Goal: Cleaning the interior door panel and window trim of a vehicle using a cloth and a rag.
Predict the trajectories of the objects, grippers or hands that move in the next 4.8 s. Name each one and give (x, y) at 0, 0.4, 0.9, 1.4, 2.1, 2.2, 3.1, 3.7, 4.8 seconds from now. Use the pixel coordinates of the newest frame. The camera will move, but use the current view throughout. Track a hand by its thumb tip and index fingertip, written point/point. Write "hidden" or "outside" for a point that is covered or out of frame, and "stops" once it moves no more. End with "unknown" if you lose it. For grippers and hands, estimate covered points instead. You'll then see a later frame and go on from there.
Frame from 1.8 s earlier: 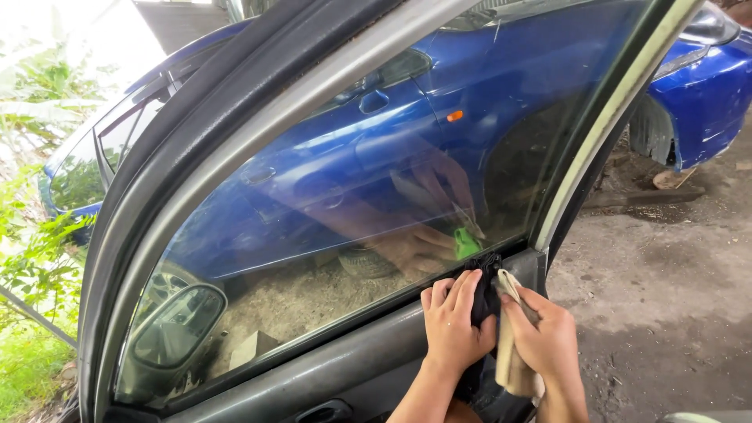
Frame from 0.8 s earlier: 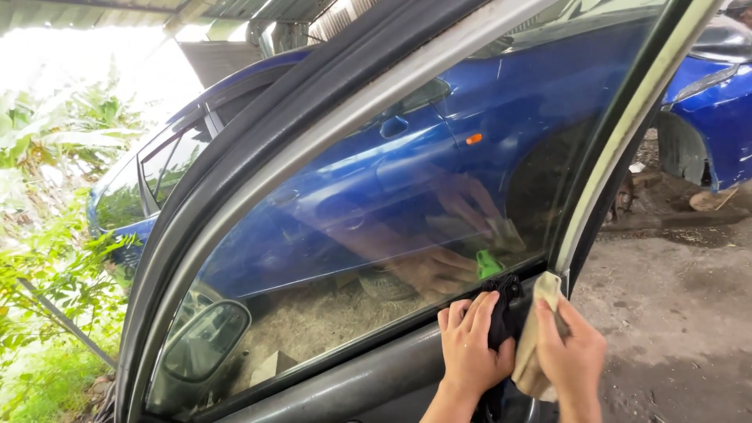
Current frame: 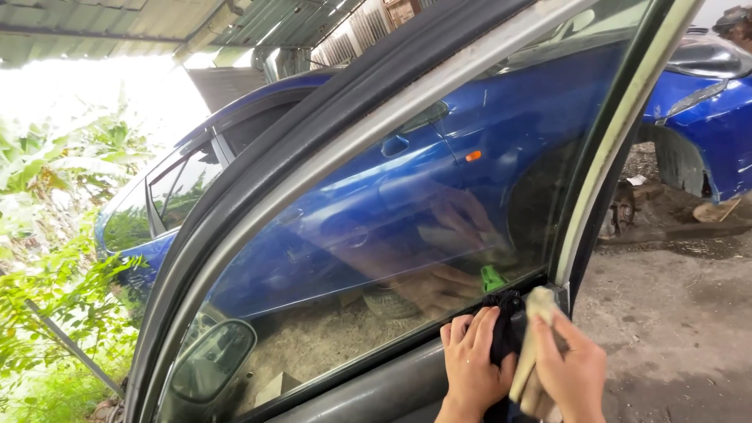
beige rag: (532, 350) (538, 353) (533, 354) (529, 379) (521, 365) (529, 375) (530, 372) (526, 359) (536, 367)
black cloth: (506, 327) (508, 328) (505, 333) (500, 337) (496, 335) stops
left hand: (504, 353)/(497, 310) (502, 353)/(496, 311) (505, 355)/(494, 313) (499, 354)/(492, 314) (499, 347)/(489, 313) (494, 352)/(489, 314) (497, 350)/(488, 314) stops
right hand: (535, 325)/(535, 309) (538, 323)/(540, 310) (535, 328)/(539, 320) (527, 341)/(526, 322) (517, 336)/(510, 329) (524, 340)/(520, 325) (527, 341)/(524, 346) (520, 338)/(522, 345) (539, 342)/(538, 328)

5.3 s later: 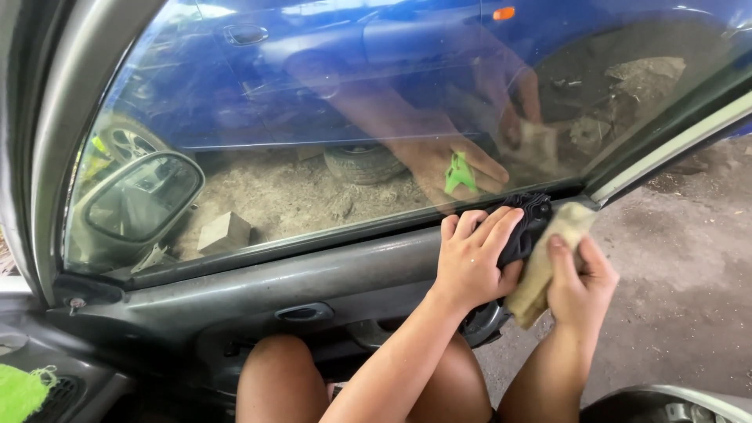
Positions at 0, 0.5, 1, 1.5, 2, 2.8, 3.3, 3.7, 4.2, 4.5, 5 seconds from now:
beige rag: (545, 263) (528, 280) (530, 255) (536, 268) (534, 259) (559, 253) (559, 241) (504, 240) (485, 239) (452, 251) (500, 237)
black cloth: (524, 233) (518, 231) (520, 230) (525, 233) (521, 231) (516, 233) (511, 226) (494, 200) (474, 195) stops
left hand: (514, 252)/(517, 213) (514, 247)/(518, 210) (517, 247)/(520, 212) (516, 250)/(523, 212) (514, 249)/(521, 211) (506, 250)/(516, 211) (506, 238)/(515, 206) (487, 207)/(500, 183) (466, 202)/(484, 171) stops
right hand: (555, 241)/(557, 237) (543, 252)/(544, 241) (545, 237)/(540, 227) (554, 234)/(549, 226) (542, 231)/(540, 225) (584, 236)/(578, 238) (568, 235)/(562, 233) (498, 235)/(498, 230) (509, 225)/(499, 225) (465, 229)/(458, 231) (537, 221)/(524, 224)

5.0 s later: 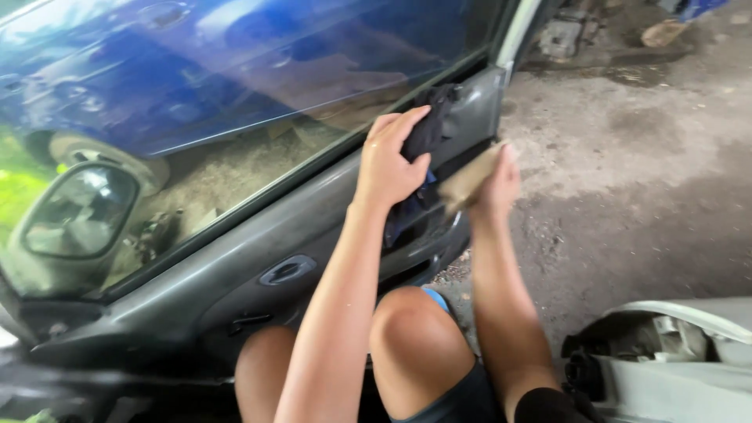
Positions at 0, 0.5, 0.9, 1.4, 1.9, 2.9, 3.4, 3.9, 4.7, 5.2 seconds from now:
beige rag: (470, 179) (465, 170) (450, 177) (482, 206) (472, 195) (442, 133) (448, 191) (425, 228) (385, 238) (402, 230)
black cloth: (423, 143) (434, 138) (434, 134) (461, 207) (450, 218) (443, 177) (571, 177) (474, 192) (477, 195) (444, 212)
left hand: (423, 155)/(426, 108) (431, 157)/(434, 128) (429, 165)/(432, 125) (455, 188)/(464, 165) (441, 193)/(457, 174) (446, 168)/(434, 148) (423, 168)/(420, 160) (415, 168)/(404, 168) (402, 188)/(400, 179) (395, 186)/(398, 183)
right hand: (504, 153)/(492, 158) (492, 144)/(482, 148) (457, 168)/(441, 165) (487, 159)/(478, 156) (463, 168)/(463, 164) (425, 209)/(460, 147) (571, 174)/(591, 158) (481, 185)/(505, 173) (478, 191)/(498, 171) (438, 212)/(451, 196)

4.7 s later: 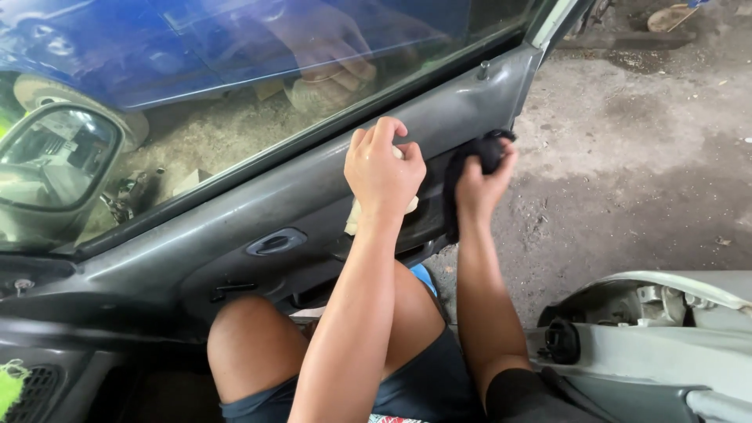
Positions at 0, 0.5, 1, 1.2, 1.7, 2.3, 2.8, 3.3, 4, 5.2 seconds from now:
beige rag: (378, 200) (397, 192) (407, 190) (402, 194) (408, 200) (417, 200) (424, 201) (410, 200) (399, 205) (348, 190)
black cloth: (472, 165) (438, 179) (424, 194) (456, 174) (429, 221) (434, 224) (437, 200) (466, 177) (444, 179) (355, 236)
left hand: (400, 150)/(398, 140) (393, 147)/(397, 143) (401, 138)/(400, 139) (400, 142)/(399, 143) (408, 147)/(409, 151) (411, 142)/(415, 142) (412, 142)/(415, 141) (397, 132)/(392, 138) (378, 146)/(376, 146) (334, 134)/(337, 113)
right hand: (473, 161)/(495, 141) (432, 179)/(447, 164) (401, 193)/(422, 181) (456, 174)/(473, 158) (408, 193)/(422, 183) (415, 191)/(429, 177) (426, 192)/(431, 183) (456, 160)/(471, 159) (436, 164)/(448, 160) (357, 209)/(360, 188)

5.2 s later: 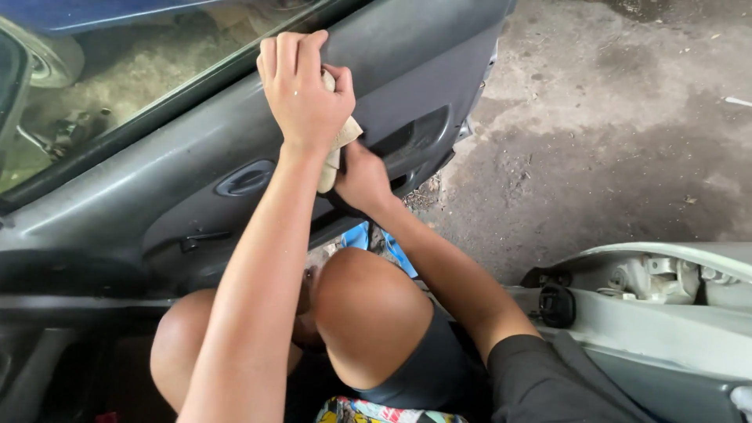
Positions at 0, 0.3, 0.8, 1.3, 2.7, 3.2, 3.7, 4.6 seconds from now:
beige rag: (337, 143) (317, 136) (298, 131) (277, 137) (303, 93) (306, 92) (306, 98) (309, 107)
black cloth: (341, 194) (370, 130) (355, 179) (395, 110) (386, 41) (442, 23) (454, 36) (357, 153)
left hand: (320, 71)/(323, 44) (323, 65)/(306, 51) (314, 64)/(303, 65) (283, 71)/(276, 78) (304, 69)/(296, 83) (310, 66)/(300, 86) (307, 71)/(299, 89) (312, 73)/(305, 90)
right hand: (343, 164)/(346, 140) (354, 122)/(346, 103) (325, 143)/(333, 132) (389, 85)/(397, 81) (372, 74)/(377, 36) (416, 48)/(438, 8) (425, 67)/(435, 45) (305, 155)/(298, 134)

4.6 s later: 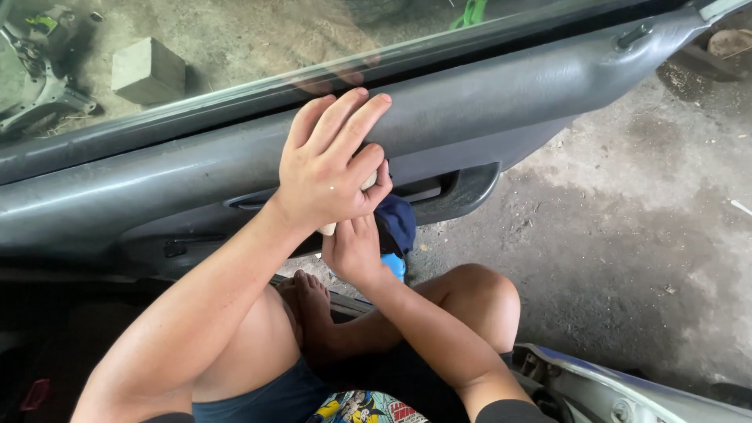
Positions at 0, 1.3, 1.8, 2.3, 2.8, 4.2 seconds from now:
beige rag: (362, 188) (349, 205) (345, 204) (352, 204) (343, 208) (345, 201)
black cloth: (392, 226) (339, 233) (327, 237) (318, 254) (478, 188) (554, 151)
right hand: (334, 211)/(331, 185) (356, 210)/(381, 213) (355, 206)/(376, 216) (320, 249)/(331, 227) (482, 185)/(499, 184) (536, 140)/(576, 133)

